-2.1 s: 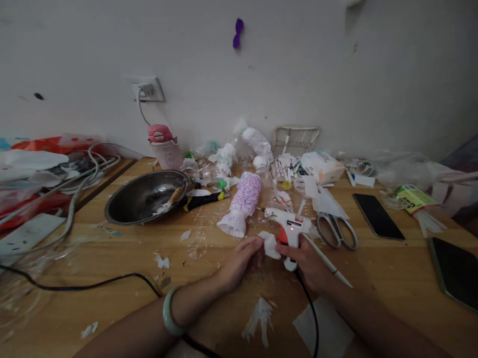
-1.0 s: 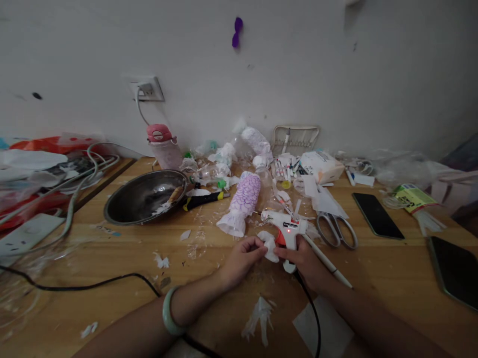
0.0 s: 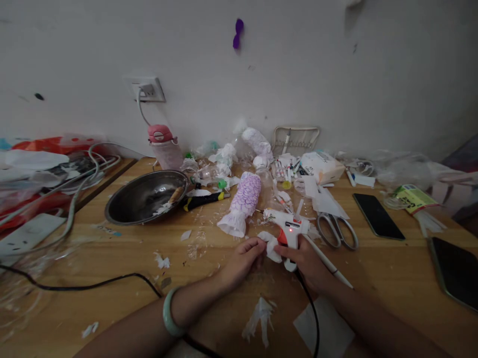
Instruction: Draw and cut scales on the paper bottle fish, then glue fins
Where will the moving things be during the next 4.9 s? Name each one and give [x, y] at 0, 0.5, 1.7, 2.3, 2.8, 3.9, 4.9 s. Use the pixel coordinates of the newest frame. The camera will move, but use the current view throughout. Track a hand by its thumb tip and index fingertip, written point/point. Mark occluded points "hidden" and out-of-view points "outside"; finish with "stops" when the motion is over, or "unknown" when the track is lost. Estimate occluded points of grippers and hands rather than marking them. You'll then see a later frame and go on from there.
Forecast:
white hot glue gun: [290, 226] [290, 226] [300, 222] [304, 220] [304, 219] [301, 222] [304, 220]
folded white paper fin: [273, 250] [274, 250] [281, 240] [285, 236] [285, 236] [281, 242] [285, 239]
left hand: [269, 242]/[262, 256] [276, 254]/[267, 258] [276, 258]/[266, 260] [276, 266]/[267, 265] [274, 268]/[267, 270] [279, 258]/[274, 259] [280, 262]/[274, 262]
right hand: [273, 246]/[276, 240] [273, 246]/[278, 240] [283, 235]/[289, 233] [286, 232]/[292, 226] [286, 231]/[291, 225] [283, 238]/[287, 236] [287, 235]/[292, 229]

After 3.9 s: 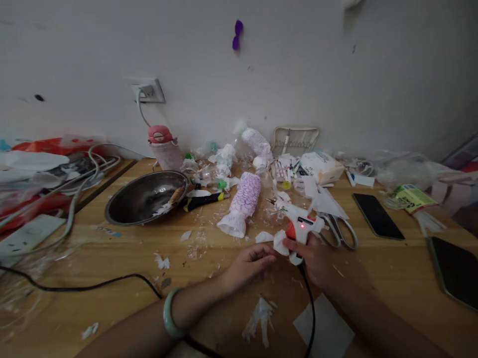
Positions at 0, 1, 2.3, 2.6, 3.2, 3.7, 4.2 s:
white hot glue gun: [300, 223] [304, 221] [308, 221] [301, 230] [298, 233] [299, 231] [305, 229]
folded white paper fin: [281, 243] [284, 239] [264, 237] [263, 235] stops
left hand: [279, 258]/[274, 259] [279, 263]/[274, 262] [264, 238]/[258, 244] [262, 237]/[255, 241] stops
right hand: [282, 239]/[287, 236] [287, 235]/[291, 229] [293, 232]/[292, 235] [289, 245]/[291, 245] [290, 249]/[285, 242] [289, 247]/[287, 240] [291, 243]/[291, 244]

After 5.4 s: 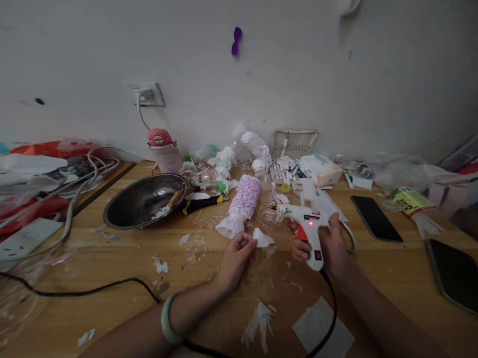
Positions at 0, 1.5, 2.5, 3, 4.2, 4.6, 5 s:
white hot glue gun: [307, 222] [308, 225] [302, 233] [300, 234] [296, 235] [297, 236] [300, 227]
right hand: [334, 211]/[295, 232] [343, 220]/[299, 239] [327, 222]/[297, 253] [324, 220]/[296, 253] [318, 223]/[292, 254] [320, 224]/[291, 253] [323, 218]/[292, 242]

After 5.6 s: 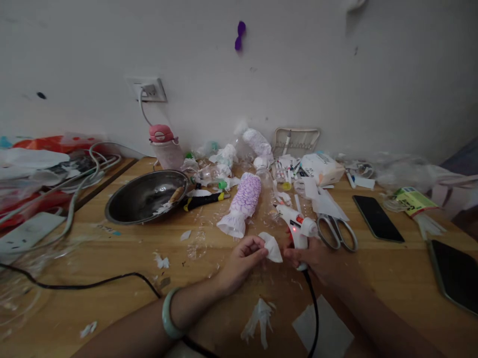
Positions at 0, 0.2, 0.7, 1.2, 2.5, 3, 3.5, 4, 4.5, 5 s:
folded white paper fin: [273, 249] [274, 251] [275, 256] [276, 256] [276, 257] stops
left hand: [270, 249]/[262, 251] [272, 252]/[264, 253] [276, 255]/[271, 248] [275, 255]/[273, 248] [272, 259]/[276, 250] [269, 260]/[275, 248] [268, 259]/[277, 249] [269, 251]/[272, 249] [269, 249]/[266, 255] [273, 253]/[266, 256]

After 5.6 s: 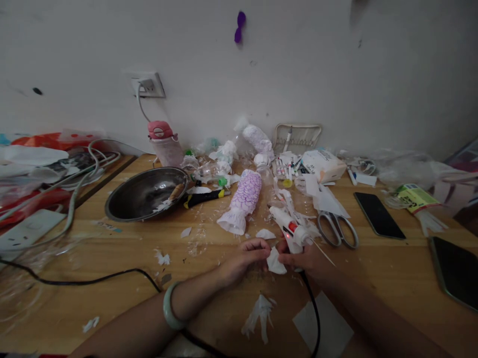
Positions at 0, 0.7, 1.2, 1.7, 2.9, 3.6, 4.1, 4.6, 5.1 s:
white hot glue gun: [293, 229] [290, 232] [290, 233] [290, 233] [301, 223] [301, 223] [303, 223] [306, 223] [313, 221]
folded white paper fin: [276, 262] [275, 265] [276, 266] [275, 267] [279, 250] [279, 250] [280, 251] [280, 249] [284, 244]
left hand: [273, 252]/[268, 254] [276, 258]/[267, 259] [275, 257]/[266, 258] [276, 258]/[267, 258] [271, 254]/[267, 256] [273, 246]/[267, 257] [273, 246]/[267, 252] [265, 237]/[260, 257] [258, 229]/[258, 244]
right hand: [276, 258]/[282, 252] [275, 263]/[281, 256] [275, 262]/[281, 256] [275, 262]/[281, 256] [281, 245]/[286, 239] [282, 246]/[287, 240] [284, 246]/[290, 236] [283, 245]/[290, 239] [288, 241]/[295, 235]

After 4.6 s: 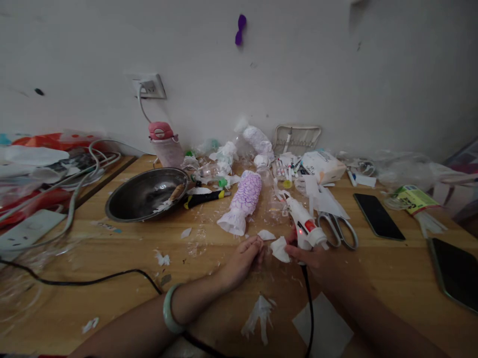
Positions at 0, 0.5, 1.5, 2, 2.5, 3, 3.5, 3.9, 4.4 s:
white hot glue gun: [305, 224] [313, 222] [345, 211] [332, 210] [313, 221] [306, 224] [302, 227] [298, 229] [297, 229]
folded white paper fin: [280, 250] [284, 245] [320, 215] [308, 220] [288, 243] [282, 250] [280, 252] [278, 255] [278, 256]
left hand: [265, 238]/[260, 258] [258, 230]/[258, 245] [270, 241]/[267, 249] [259, 256]/[260, 264] [267, 241]/[263, 251] [260, 262]/[255, 271] [272, 247]/[267, 250] [275, 249]/[266, 253] [277, 251]/[267, 256]
right hand: [283, 246]/[290, 240] [288, 242]/[295, 236] [323, 215]/[329, 210] [310, 219]/[315, 211] [292, 239]/[297, 232] [286, 245]/[291, 240] [283, 249]/[289, 242] [281, 251]/[286, 244] [281, 253]/[285, 247]

